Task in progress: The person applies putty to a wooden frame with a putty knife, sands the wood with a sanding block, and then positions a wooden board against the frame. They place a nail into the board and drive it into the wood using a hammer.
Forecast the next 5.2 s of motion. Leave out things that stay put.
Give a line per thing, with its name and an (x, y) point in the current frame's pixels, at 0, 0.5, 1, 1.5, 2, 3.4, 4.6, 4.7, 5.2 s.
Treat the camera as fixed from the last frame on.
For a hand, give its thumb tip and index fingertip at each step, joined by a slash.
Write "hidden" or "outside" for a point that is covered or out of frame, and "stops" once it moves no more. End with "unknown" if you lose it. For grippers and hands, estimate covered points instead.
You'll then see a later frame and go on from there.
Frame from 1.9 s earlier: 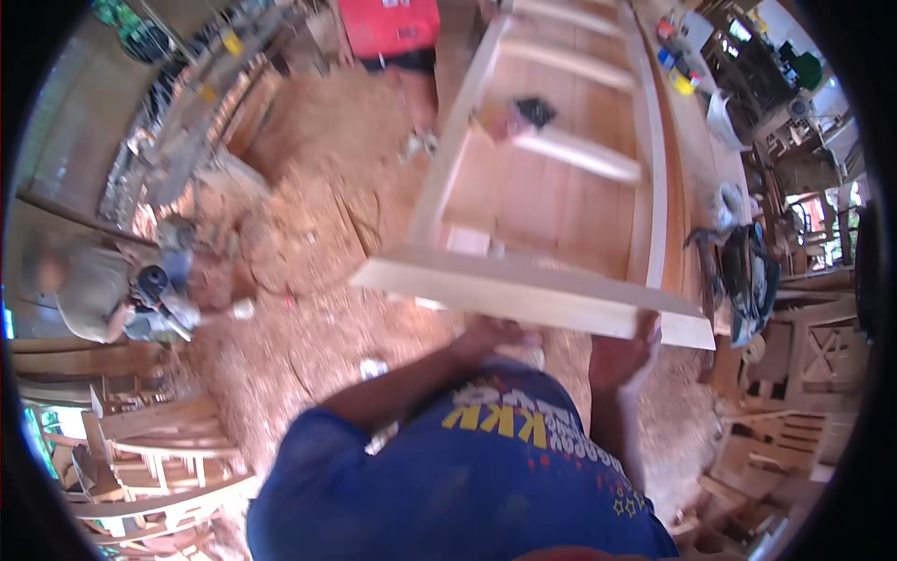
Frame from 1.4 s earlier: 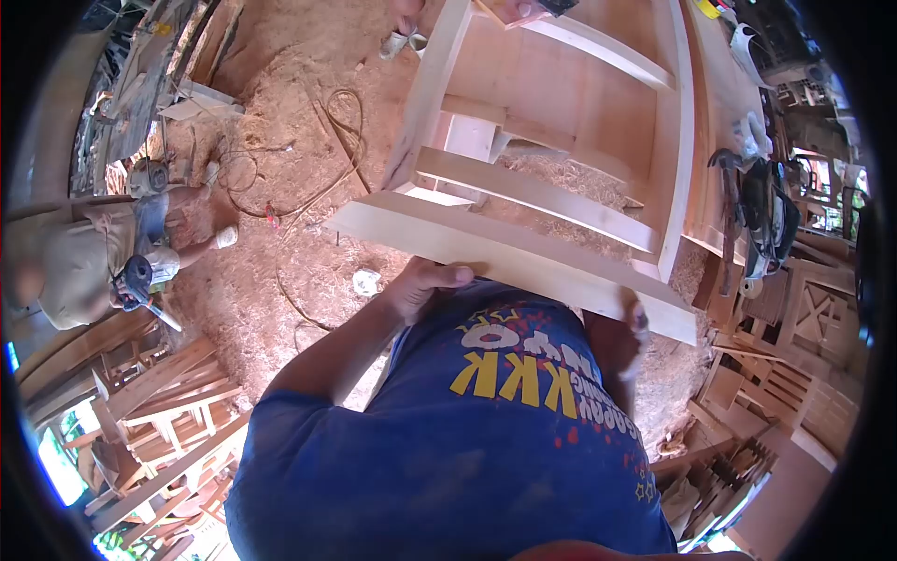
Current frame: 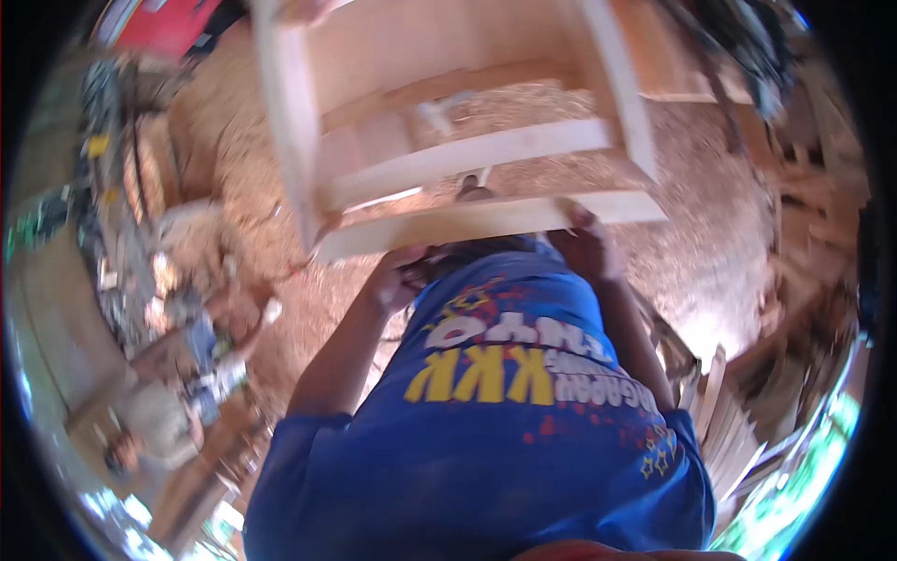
mitered wooden board: (491, 220) (525, 208) (516, 198) (513, 196) (501, 201) (557, 190) (578, 193) (577, 193) (568, 187)
left hand: (419, 245)/(437, 242) (418, 241)/(438, 229) (411, 231)/(426, 229) (397, 233)/(411, 235) (421, 261)/(413, 258) (549, 206)/(556, 178) stops
right hand: (582, 211)/(551, 202) (581, 201)/(560, 186) (575, 194)/(558, 175) (578, 192)/(564, 168) (575, 186)/(554, 172) (647, 178)/(627, 162) (645, 170)/(634, 168) stops

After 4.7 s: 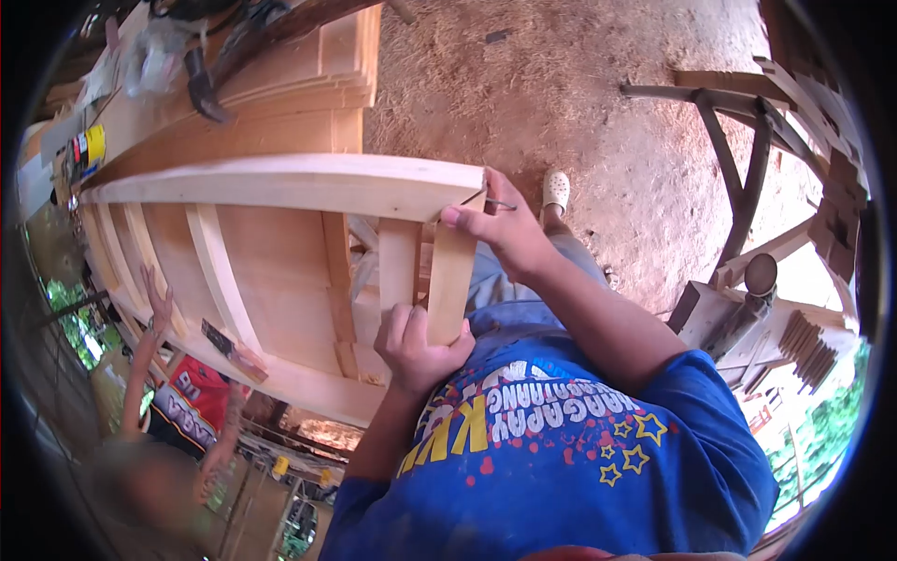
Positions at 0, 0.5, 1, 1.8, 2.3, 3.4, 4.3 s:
claw hammer with wooden handle: (273, 31) (273, 31) (273, 31) (273, 31) (273, 31) (273, 31) (494, 186)
right hand: (445, 216)/(454, 182) (445, 211)/(448, 184) (445, 211)/(446, 187) (454, 211)/(448, 188) (449, 208)/(447, 189) (579, 179)/(584, 165) (474, 272)/(491, 192)

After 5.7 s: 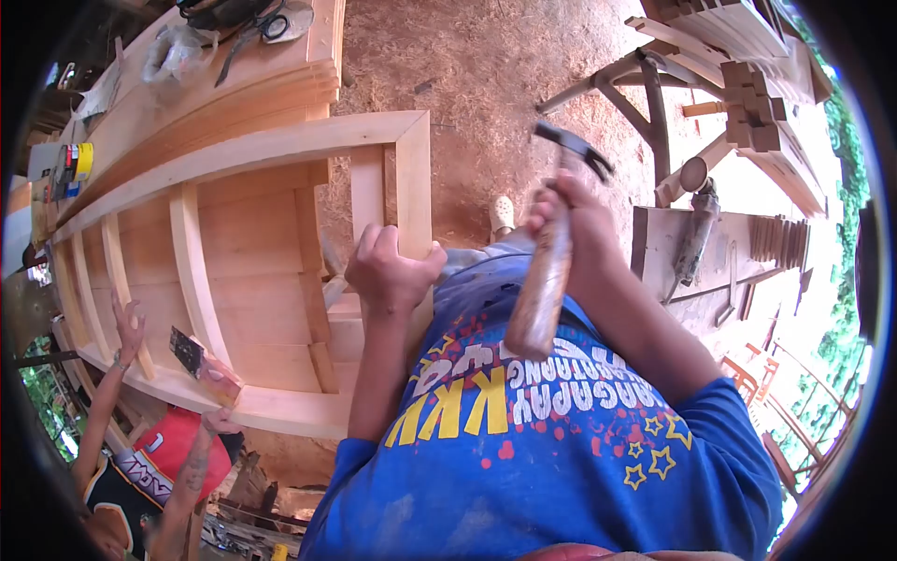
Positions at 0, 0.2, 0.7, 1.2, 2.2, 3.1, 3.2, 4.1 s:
claw hammer with wooden handle: (554, 238) (525, 243) (583, 229) (542, 229) (534, 212) (502, 239) (546, 215) (537, 222)
left hand: (429, 246)/(400, 248) (428, 244)/(399, 245) (426, 244)/(398, 247) (426, 244)/(398, 244) (426, 245)/(398, 247) (422, 221)/(335, 182) (423, 222)/(347, 180) (422, 225)/(369, 187)
right hand: (557, 173)/(551, 186) (538, 170)/(530, 183) (600, 175)/(594, 189) (542, 165)/(538, 178) (537, 156)/(536, 168) (476, 179)/(475, 190) (539, 166)/(538, 176) (523, 171)/(520, 175)

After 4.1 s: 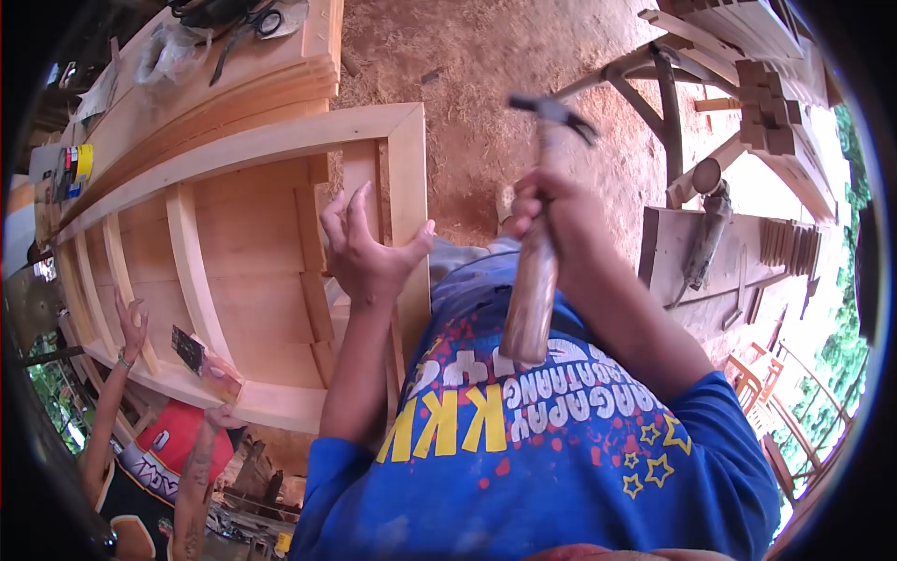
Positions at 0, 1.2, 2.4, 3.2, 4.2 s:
mitered wooden board: (412, 264) (408, 247) (405, 222) stops
claw hammer with wooden handle: (541, 231) (529, 208) (543, 123) (553, 186) (584, 206)
left hand: (422, 228)/(366, 189) (418, 217)/(363, 180) (525, 152)/(519, 157) (447, 121)/(436, 128) (440, 129)/(430, 134)
right hand: (528, 175)/(525, 179) (504, 174)/(506, 175) (524, 133)/(522, 127) (534, 166)/(538, 175) (571, 173)/(568, 179)

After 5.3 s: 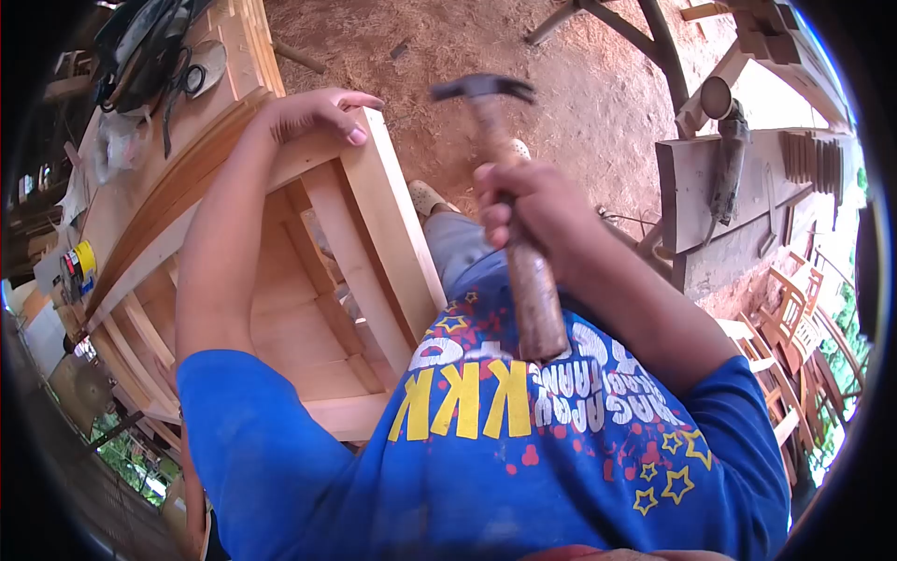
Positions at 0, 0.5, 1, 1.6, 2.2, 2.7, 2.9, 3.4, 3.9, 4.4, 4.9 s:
claw hammer with wooden handle: (514, 217) (575, 183) (622, 163) (453, 233) (514, 194) (509, 182) (469, 223) (495, 190) (542, 58) (468, 73) (472, 115)
left hand: (359, 140)/(380, 108) (356, 135)/(372, 96) (354, 136)/(366, 92) (354, 133)/(370, 92) (355, 133)/(366, 96) (351, 134)/(369, 95) (349, 135)/(369, 97) (344, 140)/(363, 96) (342, 176)/(321, 116) (340, 164)/(318, 112) (321, 173)/(319, 115)
right hand: (486, 175)/(487, 181) (555, 136)/(557, 144) (608, 119)/(606, 129) (441, 199)/(440, 207) (490, 151)/(491, 158) (482, 152)/(481, 155) (432, 200)/(440, 200) (451, 154)/(462, 163) (522, 64)/(536, 72) (444, 69)/(457, 77) (444, 82)/(452, 95)

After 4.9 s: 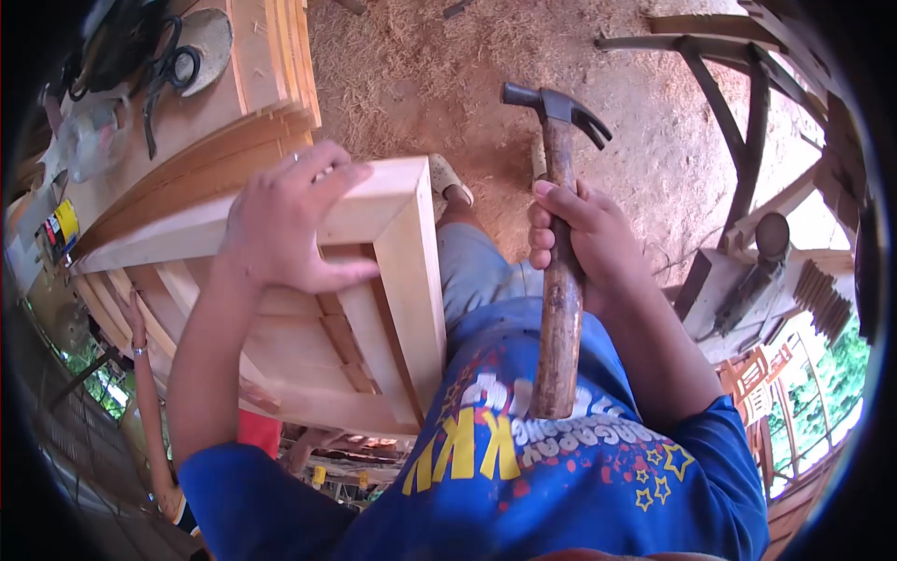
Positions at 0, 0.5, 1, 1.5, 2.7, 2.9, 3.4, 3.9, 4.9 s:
claw hammer with wooden handle: (561, 245) (581, 345) (497, 367) (486, 409) (612, 160) (643, 142) (639, 100) (605, 48) outside
metal nail: hidden hidden hidden hidden hidden hidden (419, 102) (426, 145) (435, 147)
left hand: (361, 260)/(364, 171) (350, 243)/(336, 189) (352, 241)/(326, 201) (280, 171)/(294, 152) (286, 126)/(294, 99) (335, 113)/(338, 72) (427, 114)/(416, 101) (431, 141)/(413, 166) (446, 142)/(421, 159)
right hand: (543, 183)/(546, 200) (581, 289)/(574, 288) (461, 323)/(471, 328) (453, 367)/(462, 379) (602, 182)/(619, 173) (632, 156)/(646, 150) (623, 123)/(633, 122) (589, 68)/(607, 66) (586, 16)/(592, 4)

